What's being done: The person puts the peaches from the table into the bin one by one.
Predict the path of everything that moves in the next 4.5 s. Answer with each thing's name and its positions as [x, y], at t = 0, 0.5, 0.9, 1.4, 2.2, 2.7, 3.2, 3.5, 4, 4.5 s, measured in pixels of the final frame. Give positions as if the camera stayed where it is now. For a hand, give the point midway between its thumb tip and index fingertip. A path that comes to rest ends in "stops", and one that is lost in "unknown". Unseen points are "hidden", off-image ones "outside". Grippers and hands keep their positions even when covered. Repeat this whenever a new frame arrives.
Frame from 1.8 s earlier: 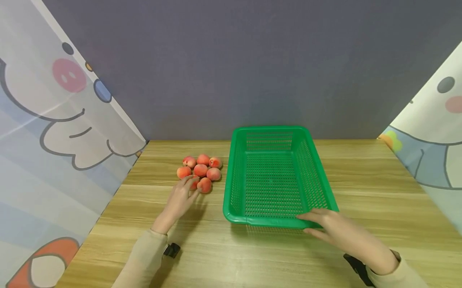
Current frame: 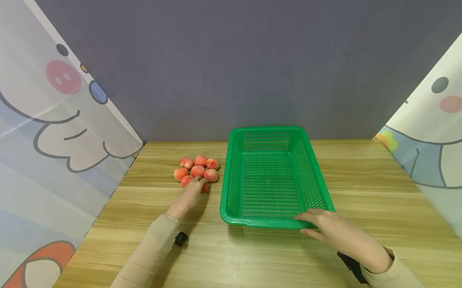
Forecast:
red-orange peach: [204, 187] [205, 185] [206, 172] [218, 155] [251, 143] [272, 143] [284, 146] [284, 146] [288, 150] [286, 151]
left hand: [206, 184] [207, 178] [207, 176] [220, 158] [255, 146] [278, 146] [290, 148] [290, 148] [294, 152] [292, 154]

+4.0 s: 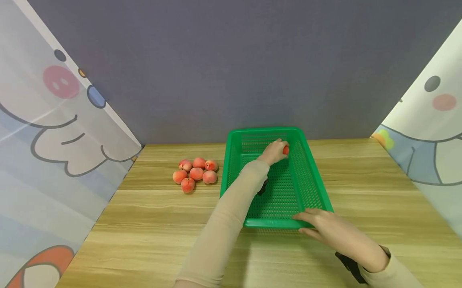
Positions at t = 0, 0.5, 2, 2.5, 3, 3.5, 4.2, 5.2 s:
left hand: [292, 152] [289, 154] [285, 147] [291, 156] [290, 164] [281, 170] [252, 163] [215, 168]

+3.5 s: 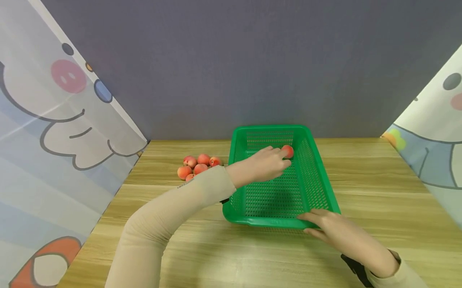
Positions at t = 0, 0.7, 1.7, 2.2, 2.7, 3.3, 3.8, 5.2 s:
left hand: [287, 169] [258, 161] [220, 165] [208, 173] [198, 177] [192, 180] stops

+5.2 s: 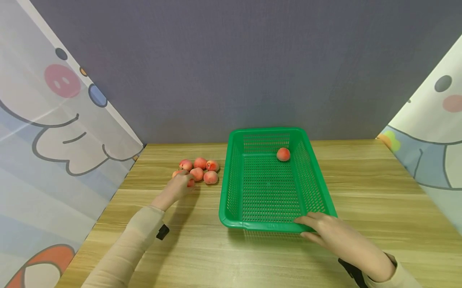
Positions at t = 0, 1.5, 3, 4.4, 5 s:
red-orange peach: [190, 183] [222, 158] [280, 157] [293, 165] [291, 168]
left hand: [191, 186] [225, 159] [285, 161] [301, 169] [300, 173]

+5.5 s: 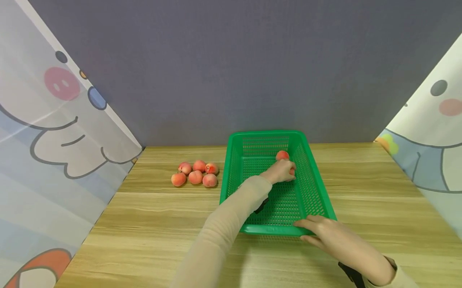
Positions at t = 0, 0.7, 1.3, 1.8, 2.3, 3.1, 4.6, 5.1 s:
left hand: [300, 176] [302, 175] [302, 174] [301, 173] [299, 171] [286, 177] [219, 170] [214, 175]

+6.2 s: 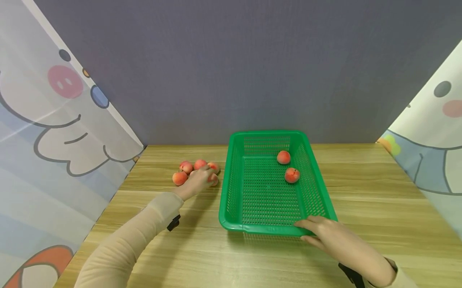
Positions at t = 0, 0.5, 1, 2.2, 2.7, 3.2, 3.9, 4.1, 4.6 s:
pinkish peach: [212, 179] [213, 179] [213, 181] hidden [210, 170] [213, 161] [233, 158] [242, 158] [261, 161]

